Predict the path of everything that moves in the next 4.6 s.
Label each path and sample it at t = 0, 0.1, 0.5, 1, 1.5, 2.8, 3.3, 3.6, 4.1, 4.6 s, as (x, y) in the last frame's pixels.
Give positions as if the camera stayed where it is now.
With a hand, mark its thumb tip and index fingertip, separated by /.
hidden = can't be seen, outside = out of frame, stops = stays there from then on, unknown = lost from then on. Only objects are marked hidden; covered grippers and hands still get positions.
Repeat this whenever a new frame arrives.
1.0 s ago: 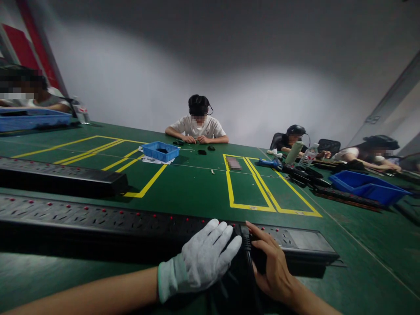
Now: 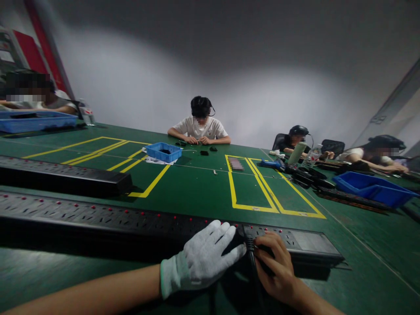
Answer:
left hand: (229, 252)/(246, 245) (229, 253)/(245, 245) (228, 255)/(240, 242) (229, 252)/(236, 235) (228, 248)/(234, 229) stops
right hand: (260, 252)/(254, 256) (260, 252)/(254, 254) (260, 251)/(251, 246) (259, 250)/(251, 244) (243, 243)/(245, 223) (236, 238)/(239, 229) stops

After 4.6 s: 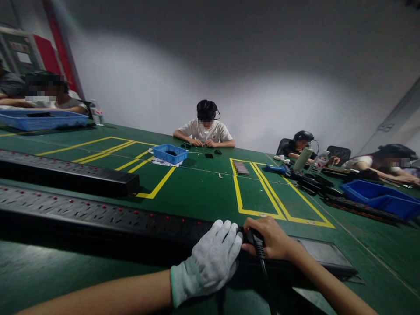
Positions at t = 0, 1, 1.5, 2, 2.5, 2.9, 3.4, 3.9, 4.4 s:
black power plug with cord: (256, 238) (256, 238) (256, 238) (256, 238) (256, 240) (264, 236) (246, 226) (239, 237) (239, 238)
left hand: (238, 258)/(242, 237) (238, 257)/(242, 236) (238, 257)/(241, 236) (237, 256)/(242, 235) (238, 258)/(239, 232) (226, 261)/(227, 222) (224, 221)/(225, 229) (220, 217)/(219, 220) (220, 217)/(218, 221)
right hand: (243, 246)/(248, 236) (243, 245)/(247, 236) (243, 246)/(247, 236) (244, 245)/(247, 236) (242, 250)/(247, 235) (250, 233)/(253, 228) (234, 223)/(236, 225) (234, 230)/(236, 235) (228, 236)/(232, 231)

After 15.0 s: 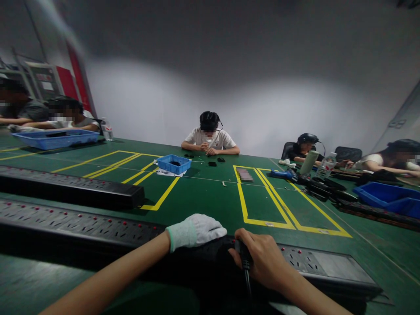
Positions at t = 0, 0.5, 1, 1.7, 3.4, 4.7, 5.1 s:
black power plug with cord: (245, 254) (244, 254) (244, 252) (245, 251) (225, 238) (225, 244) (224, 244)
right hand: (235, 247)/(236, 242) (235, 246)/(236, 242) (235, 247)/(236, 242) (233, 248)/(236, 242) (217, 231)/(220, 230) (214, 255)/(221, 238) (214, 255)/(220, 237)

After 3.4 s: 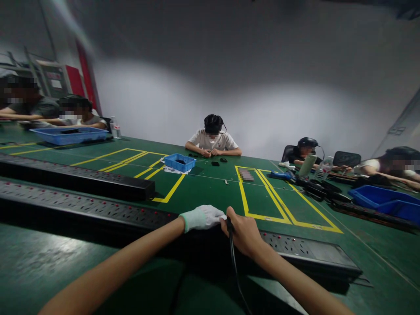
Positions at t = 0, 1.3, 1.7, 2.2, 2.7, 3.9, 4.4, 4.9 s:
right hand: (222, 219)/(225, 218) (220, 238)/(226, 225) stops

